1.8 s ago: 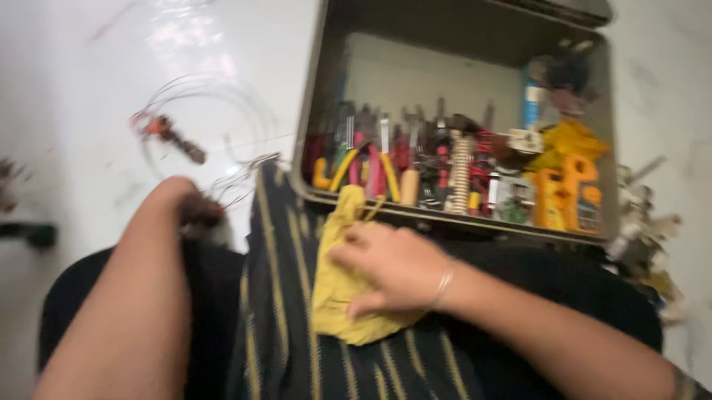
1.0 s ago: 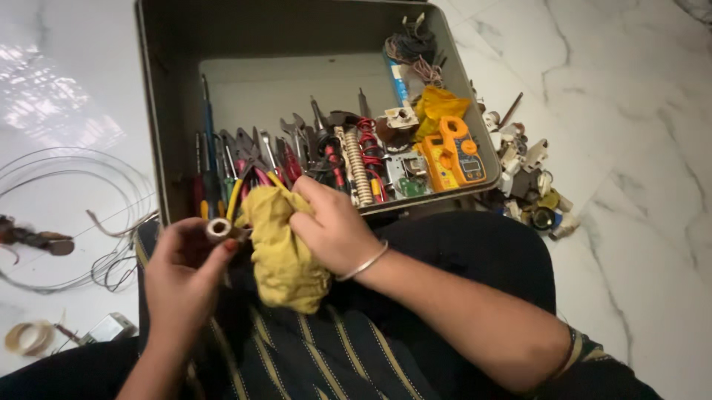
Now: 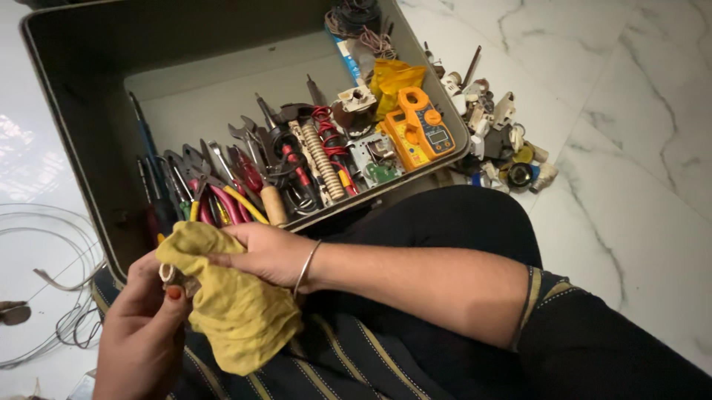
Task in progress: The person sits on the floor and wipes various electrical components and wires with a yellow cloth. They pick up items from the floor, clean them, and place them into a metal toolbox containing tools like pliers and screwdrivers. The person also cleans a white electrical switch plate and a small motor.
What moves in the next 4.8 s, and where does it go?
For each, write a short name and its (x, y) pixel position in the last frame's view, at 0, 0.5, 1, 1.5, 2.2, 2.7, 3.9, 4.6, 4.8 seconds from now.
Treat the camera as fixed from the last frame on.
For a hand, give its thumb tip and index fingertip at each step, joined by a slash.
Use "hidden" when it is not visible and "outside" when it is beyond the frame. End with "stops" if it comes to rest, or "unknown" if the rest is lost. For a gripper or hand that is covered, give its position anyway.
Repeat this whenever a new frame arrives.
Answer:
yellow cloth: (234, 300) (225, 289) (221, 276) (240, 292) (250, 365) (252, 348) stops
small brown cylindrical part with white end: (176, 278) (169, 274) (163, 270) (159, 267) (153, 263) (161, 270) (366, 140) hidden hidden
left hand: (179, 286)/(179, 252) (188, 287)/(183, 260) (178, 280)/(182, 257) (216, 296)/(200, 272) (154, 268)/(164, 255) (182, 277)/(188, 256) (151, 287)/(158, 280) (54, 253)/(62, 248) outside
right hand: (208, 259)/(192, 257) (209, 274)/(205, 243) (210, 252)/(198, 229) (203, 268)/(214, 257) (227, 363)/(229, 323) (204, 283)/(200, 252) (379, 131)/(374, 128) (332, 139)/(333, 133) unknown

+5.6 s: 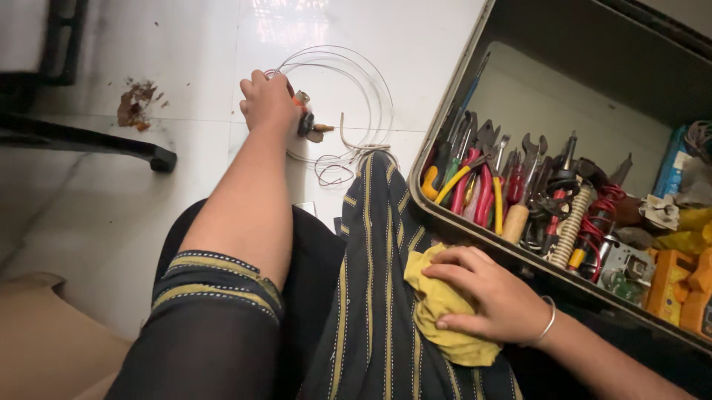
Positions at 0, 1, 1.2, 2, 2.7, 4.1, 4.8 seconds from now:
yellow cloth: (447, 309) (447, 309) (447, 309) (447, 309) (447, 309) (488, 248) (470, 275)
thin dark looped wire: (334, 170) (336, 172) (337, 173) (404, 195) (492, 223) hidden hidden
small orange and brown component: (299, 102) (268, 134) stops
left hand: (300, 104)/(289, 95) (330, 159)/(336, 151) (331, 164)/(333, 148) (326, 135)/(331, 130) (497, 215)/(486, 226) (491, 222)/(480, 229) (483, 204)/(478, 207)
right hand: (439, 325)/(427, 270) (446, 299)/(437, 259) (447, 298)/(439, 258) (448, 293)/(440, 259) (515, 210)/(512, 199) (506, 218)/(506, 211) (498, 223)/(488, 231)

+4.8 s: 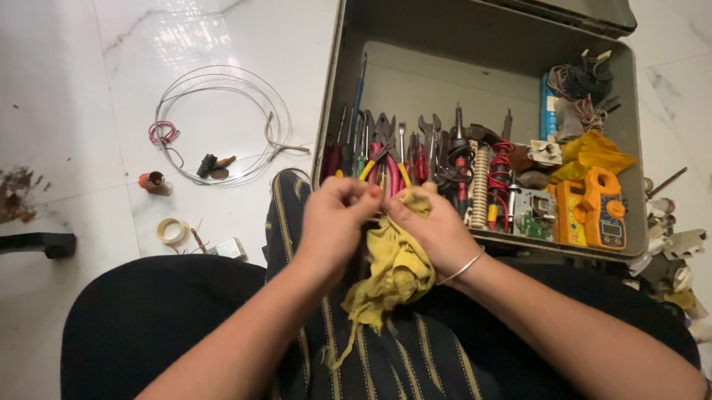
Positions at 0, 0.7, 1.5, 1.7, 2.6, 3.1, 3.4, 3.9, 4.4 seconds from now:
yellow cloth: (392, 261) (384, 274) stops
left hand: (375, 194)/(374, 198) (363, 183)/(371, 188) (378, 199)/(386, 204) (378, 199)/(385, 205) (366, 184)/(371, 171) (374, 190)/(372, 183) (373, 189)/(367, 185) stops
right hand: (394, 208)/(390, 217) (395, 224)/(400, 201) (390, 225)/(394, 206) (391, 227)/(395, 208) (548, 132)/(560, 128) (634, 111)/(642, 107) (615, 100)/(620, 95) (603, 124)/(605, 114) (570, 120)/(580, 108)

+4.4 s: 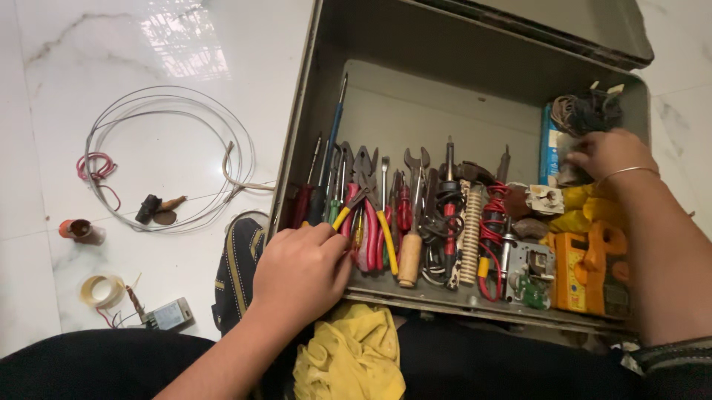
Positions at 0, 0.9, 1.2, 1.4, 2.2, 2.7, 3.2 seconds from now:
roll of yellowish tape: (102, 291) (102, 291) (102, 291) (102, 291) (127, 270) (201, 277) (331, 289)
left hand: (347, 255)/(340, 251) (343, 254)/(334, 253) (356, 256)/(344, 249) (368, 250)/(357, 240) (150, 236)/(134, 220) (176, 235)/(163, 210) (335, 268)/(328, 216)
right hand: (573, 157)/(584, 145) (616, 157)/(617, 150) (611, 107)/(607, 107) (524, 115)/(512, 107) (392, 213)/(390, 205) (366, 223)/(369, 220) (384, 248)/(369, 238)

